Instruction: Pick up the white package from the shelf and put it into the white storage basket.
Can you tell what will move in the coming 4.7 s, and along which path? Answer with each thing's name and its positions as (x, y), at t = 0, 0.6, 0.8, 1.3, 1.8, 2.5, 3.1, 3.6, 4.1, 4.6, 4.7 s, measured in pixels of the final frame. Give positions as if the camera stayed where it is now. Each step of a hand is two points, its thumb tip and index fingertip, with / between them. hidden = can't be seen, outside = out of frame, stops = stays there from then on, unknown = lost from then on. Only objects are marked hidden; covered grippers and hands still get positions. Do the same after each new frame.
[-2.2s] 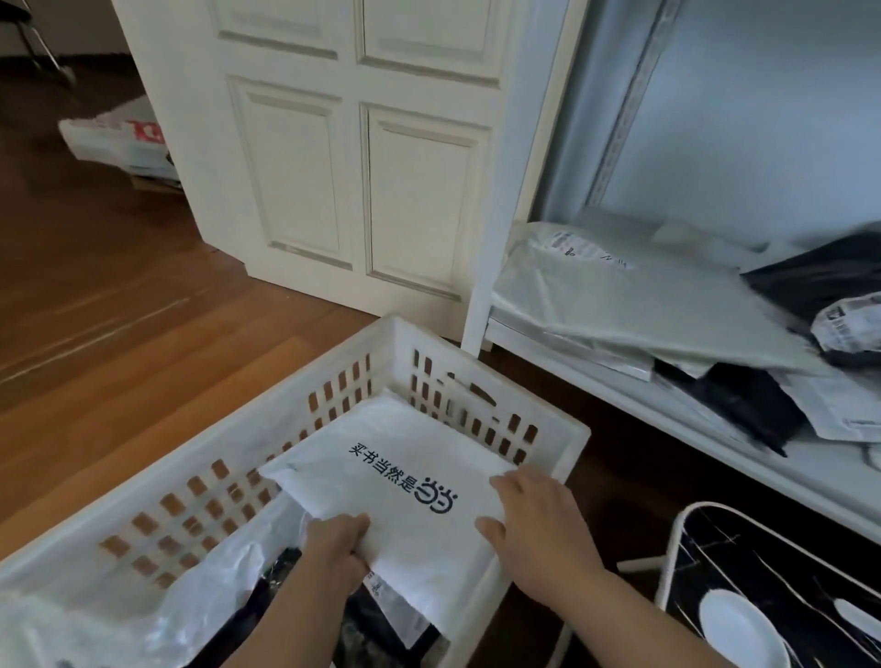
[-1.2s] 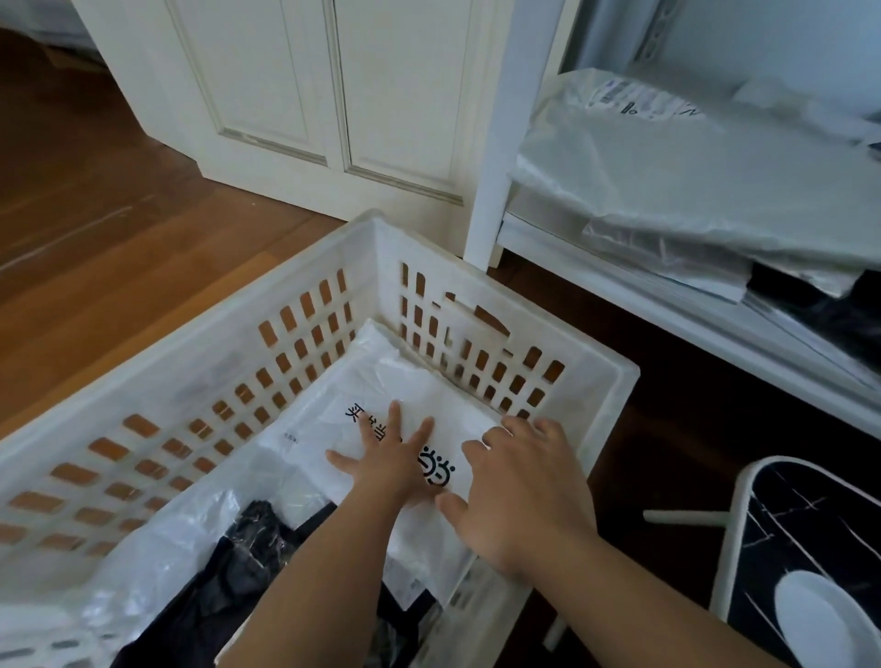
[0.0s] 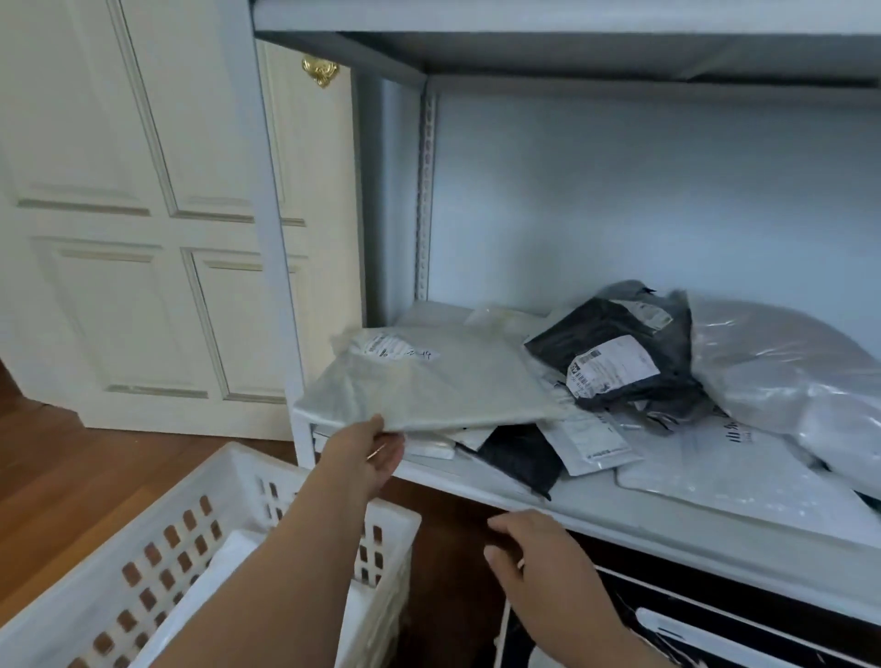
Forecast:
large off-white package: (429, 379) (488, 349) (514, 388) outside outside outside outside outside outside outside outside
left hand: (390, 416)/(391, 422) (414, 302)/(435, 283) (382, 347)/(405, 326) (523, 520)/(536, 522) outside/(542, 643) (594, 606)/(574, 560) (609, 623)/(579, 638) (638, 623)/(601, 568) outside outside outside
right hand: (480, 534)/(478, 502) outside/(783, 563) outside outside outside outside outside outside outside outside outside

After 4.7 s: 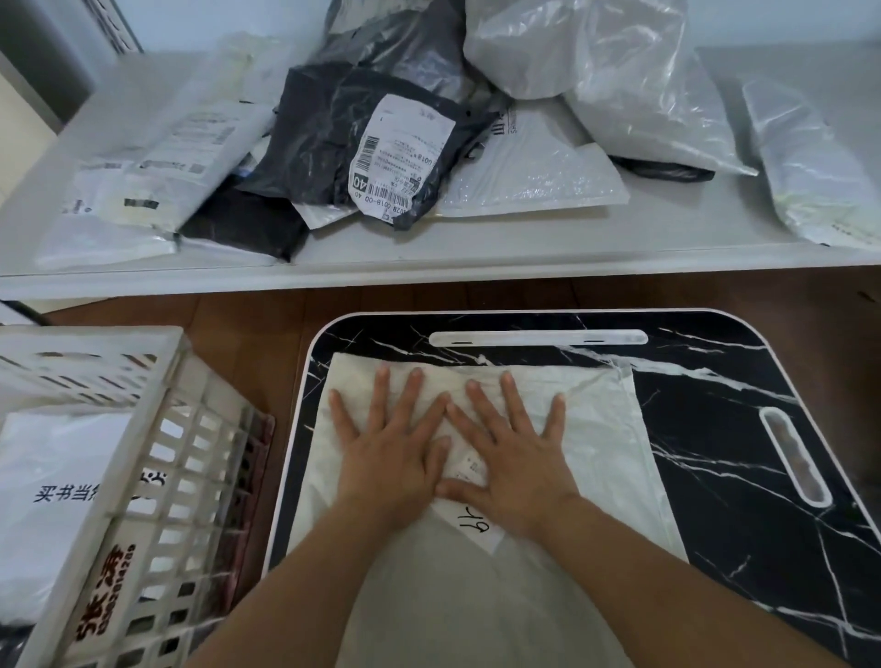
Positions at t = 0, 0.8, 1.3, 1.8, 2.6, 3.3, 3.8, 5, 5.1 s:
large off-white package: (482, 512) (499, 501) (501, 488) (500, 499) (496, 479) (496, 464) (496, 486) (497, 528) (497, 551)
left hand: (448, 434)/(446, 384) (458, 467)/(446, 416) (482, 518)/(456, 457) (449, 519)/(419, 456) (506, 396)/(495, 341) (451, 389)/(421, 344) (510, 488)/(493, 439) (421, 571)/(378, 489) (383, 543)/(325, 480)
right hand: (433, 478)/(447, 393) (481, 493)/(495, 419) (482, 543)/(504, 473) (535, 599)/(555, 506) (526, 391)/(536, 336) (510, 401)/(521, 350) (502, 425)/(497, 394) (589, 566)/(629, 508) (619, 543)/(666, 512)

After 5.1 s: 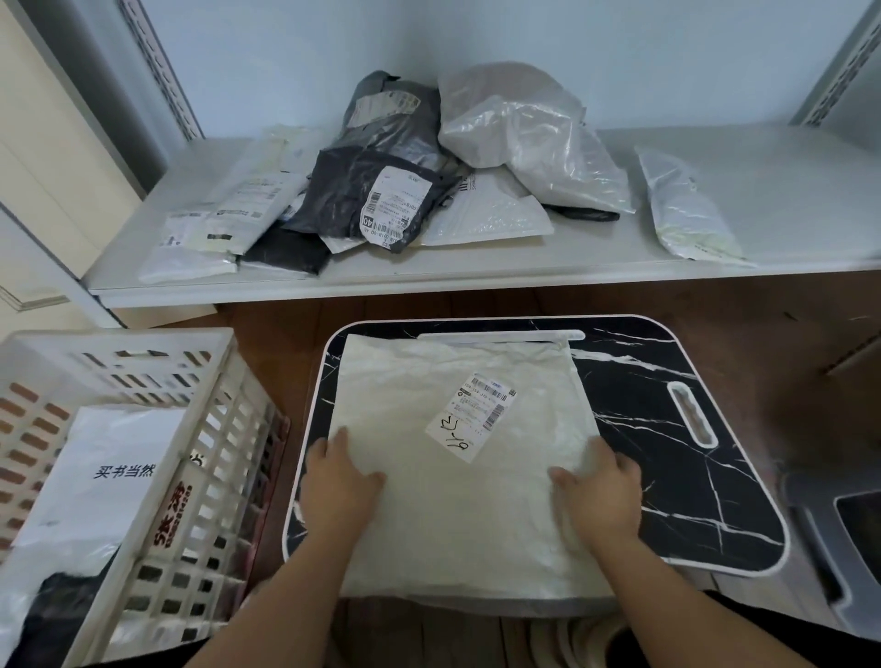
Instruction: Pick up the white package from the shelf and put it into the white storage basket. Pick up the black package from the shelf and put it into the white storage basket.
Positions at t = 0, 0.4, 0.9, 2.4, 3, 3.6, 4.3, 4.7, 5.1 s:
large off-white package: (461, 461) (421, 451) outside (72, 591) (105, 479) stops
black package with white label: (372, 200) (372, 200) (372, 200) (372, 200) (372, 200) (372, 200) (362, 270) (440, 407) (439, 439)
left hand: (382, 469)/(339, 428) (318, 423)/(303, 434) outside (166, 598)/(93, 562) (101, 420)/(91, 416) (319, 267)/(315, 270) (304, 247)/(329, 277) (382, 411)/(383, 394) (376, 412)/(340, 391)
right hand: (554, 466)/(590, 448) (548, 411)/(567, 423) (236, 362)/(261, 366) (107, 486)/(141, 480) (125, 419)/(147, 407) (394, 257)/(397, 256) (405, 269)/(414, 284) (502, 409)/(506, 397) (513, 384)/(521, 389)

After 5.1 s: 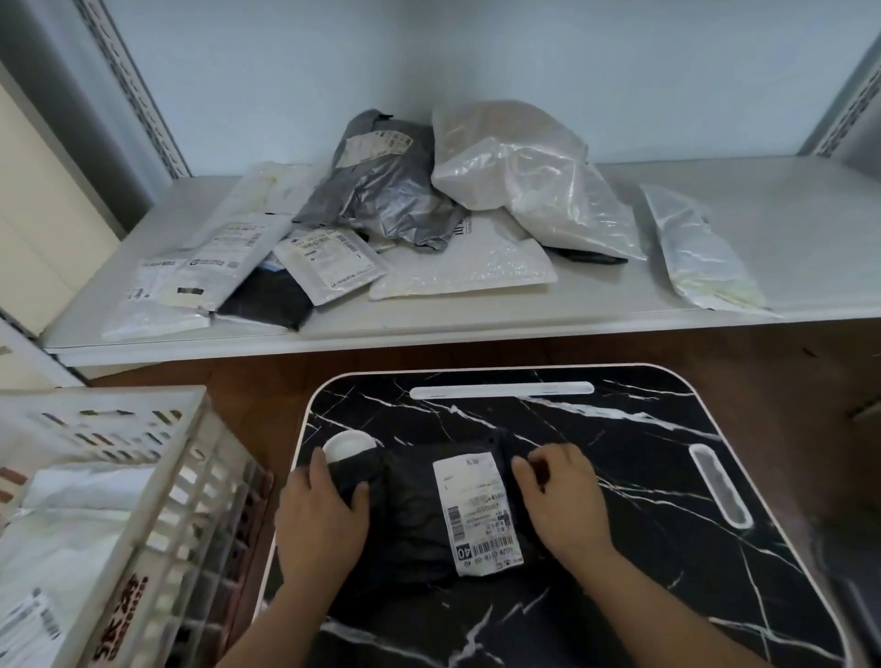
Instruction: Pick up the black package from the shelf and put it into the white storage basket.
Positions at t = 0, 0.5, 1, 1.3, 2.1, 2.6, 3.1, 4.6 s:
black package with white label: (434, 512) (422, 524) (420, 527) (420, 525) (415, 526) (423, 514) (397, 465) (139, 501)
left hand: (360, 488)/(320, 462) (418, 495)/(398, 456) (438, 504)/(422, 458) (439, 503)/(423, 463) (434, 545)/(420, 485) (415, 516)/(408, 461) (358, 451)/(308, 435) (156, 497)/(151, 512)
right hand: (516, 457)/(525, 461) (432, 499)/(435, 456) (447, 504)/(457, 462) (448, 504)/(459, 459) (434, 561)/(444, 477) (459, 470)/(494, 481) (425, 453)/(434, 443) (138, 467)/(148, 433)

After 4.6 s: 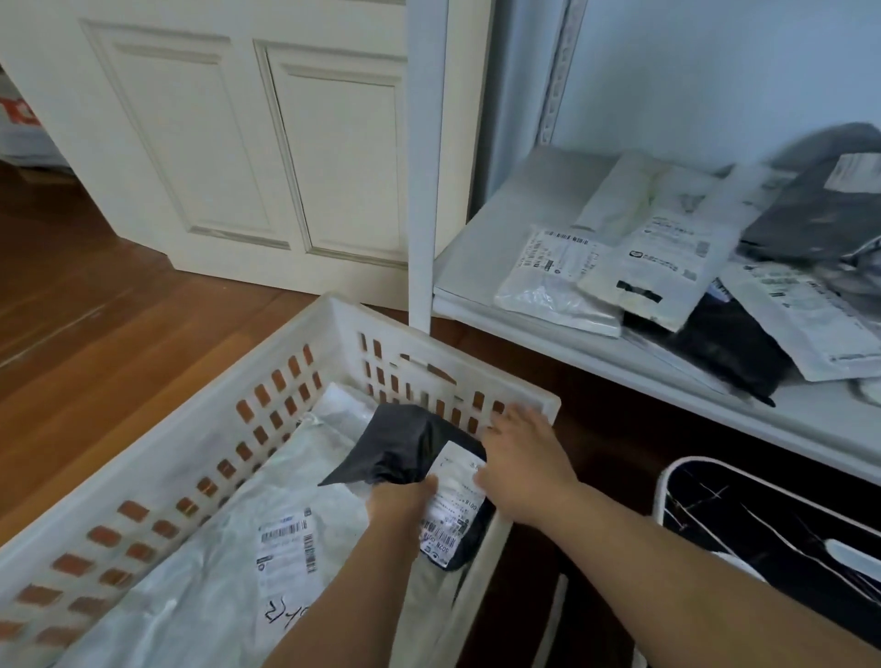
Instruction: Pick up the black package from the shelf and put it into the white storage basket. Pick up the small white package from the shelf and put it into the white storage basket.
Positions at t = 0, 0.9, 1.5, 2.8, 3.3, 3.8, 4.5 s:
black package with white label: (420, 475) (410, 479) (434, 499) stops
slim white packet with yellow mark: (670, 255) (670, 255) (681, 253) outside outside outside outside
left hand: (439, 482)/(419, 489) (450, 534)/(471, 486) (511, 357)/(506, 390) outside/(788, 639) outside/(873, 612) outside/(837, 620) outside/(831, 647)
right hand: (471, 460)/(477, 419) (465, 470)/(467, 417) (673, 304)/(654, 351) outside outside outside outside

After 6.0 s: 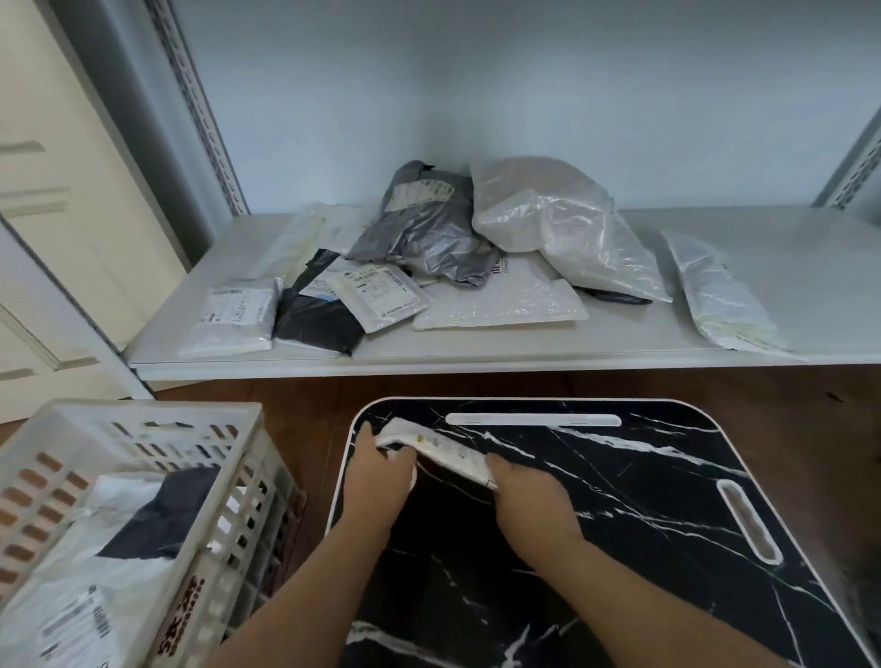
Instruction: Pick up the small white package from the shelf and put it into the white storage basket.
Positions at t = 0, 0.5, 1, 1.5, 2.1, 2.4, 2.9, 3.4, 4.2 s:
black package with white label: (165, 516) (165, 516) (165, 516) (165, 516) (179, 517) (189, 510) (211, 515) stops
slim white packet with yellow mark: (438, 453) (213, 419) (15, 461) (108, 526) (88, 533) (101, 537) (82, 534) (82, 534) hidden
small white padded package: (234, 317) (234, 317) (234, 317) (234, 317) (234, 317) (234, 317) (234, 317) (234, 317) (212, 328)
left hand: (404, 445)/(376, 418) (272, 418)/(261, 390) (105, 466)/(90, 436) (97, 553)/(105, 535) (160, 532)/(134, 505) (172, 535)/(145, 520) (157, 497)/(138, 481) (196, 339)/(168, 330) (162, 335)/(163, 339)
right hand: (506, 479)/(486, 446) (313, 503)/(334, 396) (133, 464)/(136, 460) (136, 487)/(141, 460) (170, 522)/(179, 513) (173, 523)/(180, 516) (139, 490)/(149, 484) (247, 382)/(256, 377) (327, 374)/(331, 378)

